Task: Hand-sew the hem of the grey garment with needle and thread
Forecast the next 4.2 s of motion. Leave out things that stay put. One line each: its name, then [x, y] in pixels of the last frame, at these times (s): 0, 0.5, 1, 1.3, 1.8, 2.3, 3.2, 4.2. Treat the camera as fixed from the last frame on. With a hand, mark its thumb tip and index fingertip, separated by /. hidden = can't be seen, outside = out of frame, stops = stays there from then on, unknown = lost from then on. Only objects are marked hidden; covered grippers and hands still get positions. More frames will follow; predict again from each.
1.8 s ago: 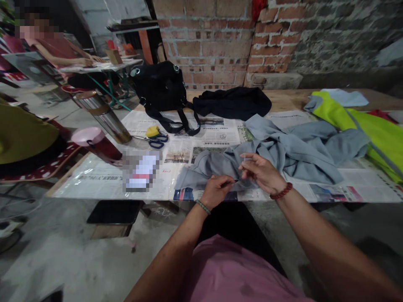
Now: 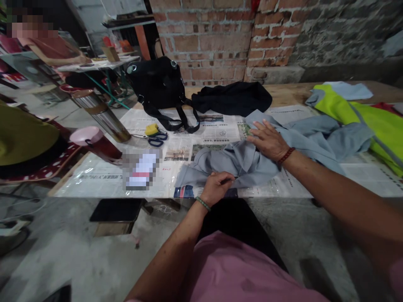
grey garment: [268, 158] [276, 146] [270, 150] stops
sewing needle with thread: [247, 138] [244, 146] [234, 168] [232, 172] [232, 175] [234, 175] [232, 177] [233, 154]
left hand: [233, 181]/[235, 182] [231, 181]/[234, 181] [230, 180]/[233, 177] [229, 180]/[232, 173] [230, 180]/[231, 172] [231, 179]/[232, 172] [231, 178]/[229, 167] [231, 179]/[231, 168]
right hand: [254, 140]/[246, 141] [250, 151]/[243, 151] [243, 170]/[234, 168] [243, 172]/[234, 173] [240, 175]/[233, 177] [237, 177]/[234, 180] [235, 180]/[233, 179] [237, 157]/[235, 154]

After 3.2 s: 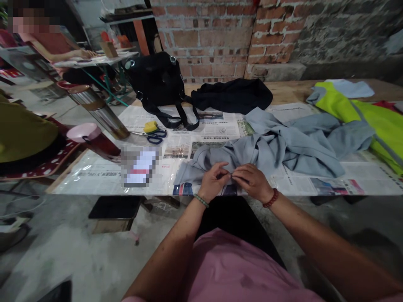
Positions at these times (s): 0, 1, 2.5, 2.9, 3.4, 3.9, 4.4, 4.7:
grey garment: [269, 149] [269, 147] [268, 148] [269, 146] [271, 141] [268, 149] [264, 146] [268, 150]
sewing needle with thread: [230, 174] [232, 151] [239, 155] [248, 149] [259, 143] [275, 121] [267, 138] [237, 188]
left hand: [230, 176]/[228, 164] [229, 177]/[230, 165] [229, 177]/[230, 165] [225, 180]/[230, 172] [226, 183]/[227, 183] [225, 182]/[226, 183] [226, 181]/[228, 180] [229, 183]/[230, 180]
right hand: [234, 177]/[232, 177] [235, 154]/[233, 152] [245, 158]/[237, 157] [252, 152]/[246, 150] [260, 145]/[256, 144] [281, 123]/[275, 121] [271, 141]/[267, 138] [242, 191]/[238, 191]

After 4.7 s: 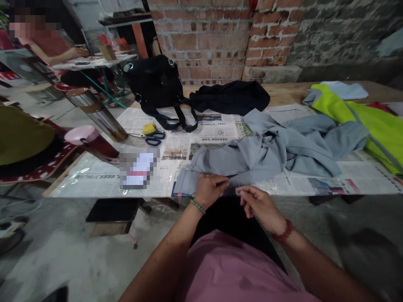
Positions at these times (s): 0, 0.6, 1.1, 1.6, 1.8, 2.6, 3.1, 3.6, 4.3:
grey garment: [266, 151] [265, 152] [265, 152] [268, 149] [266, 149] [267, 150] [268, 151] [268, 150] [266, 161]
sewing needle with thread: [236, 190] [234, 189] [233, 186] [234, 182] [232, 181] [233, 181] [231, 181] [238, 163] [229, 136]
left hand: [228, 184]/[229, 181] [228, 184]/[230, 184] [228, 186]/[232, 185] [228, 188]/[232, 187] [228, 187]/[232, 187] [228, 188]/[232, 187] [230, 189]/[231, 185] [229, 189]/[228, 190] [227, 186]/[229, 186]
right hand: [241, 192]/[237, 193] [235, 190]/[233, 195] [235, 189]/[235, 195] [246, 182]/[243, 183] [242, 169]/[234, 168] [234, 181]/[231, 184] [233, 182]/[232, 184] [238, 162]/[239, 165] [229, 142]/[229, 141]

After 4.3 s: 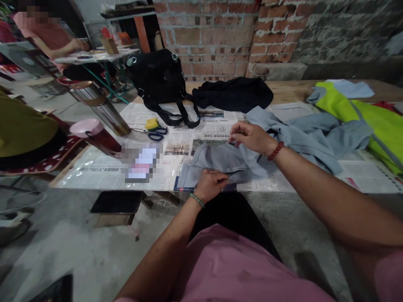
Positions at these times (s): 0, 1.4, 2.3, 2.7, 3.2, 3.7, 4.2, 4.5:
grey garment: [268, 158] [271, 146] [270, 147] [269, 146] [271, 147] [271, 147] [273, 143] [267, 159]
sewing needle with thread: [231, 132] [227, 163] [228, 167] [225, 162] [229, 176] [227, 174] [234, 140] [237, 130]
right hand: [232, 137]/[232, 136] [231, 164]/[226, 166] [235, 169]/[226, 170] [235, 165]/[224, 163] [231, 180]/[230, 180] [233, 178]/[230, 176] [236, 140]/[236, 141] [241, 129]/[238, 129]

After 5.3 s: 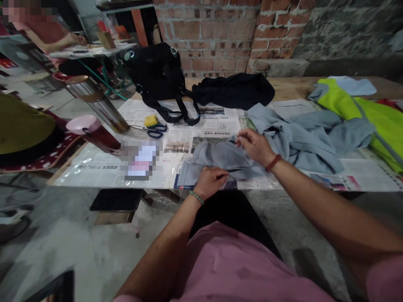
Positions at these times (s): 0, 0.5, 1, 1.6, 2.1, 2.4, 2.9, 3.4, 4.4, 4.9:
sewing needle with thread: [237, 138] [253, 148] [254, 150] [262, 147] [295, 205] [235, 193] [232, 185] [231, 181] [230, 173] [229, 170]
left hand: [229, 176]/[231, 177] [214, 181]/[220, 178] [178, 164]/[186, 159] [223, 179]/[225, 169] [223, 175]/[227, 176] [225, 176]/[228, 176] [227, 177]/[230, 177] [225, 178]/[230, 179] [227, 179]/[230, 180] [227, 178]/[229, 176]
right hand: [239, 138]/[237, 139] [256, 149]/[255, 149] [257, 150]/[256, 149] [263, 149]/[263, 147] [323, 204]/[300, 212] [236, 194]/[235, 196] [233, 186]/[232, 189] [232, 184]/[231, 187] [230, 171]/[231, 178] [231, 170]/[229, 173]

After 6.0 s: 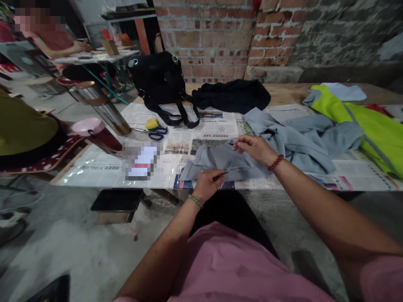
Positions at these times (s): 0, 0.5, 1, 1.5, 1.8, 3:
grey garment: [271, 145] [266, 157] [264, 153] [266, 147] stops
sewing needle with thread: [235, 143] [239, 129] [241, 120] [228, 158] [227, 165] [223, 169]
left hand: [222, 178]/[227, 174] [221, 177]/[224, 166] [221, 178]/[224, 168] [224, 178]/[225, 175] stops
right hand: [237, 144]/[234, 145] [243, 130]/[237, 131] [245, 122]/[239, 123] [232, 160]/[226, 160] [233, 167]/[227, 168] [225, 169]/[216, 165]

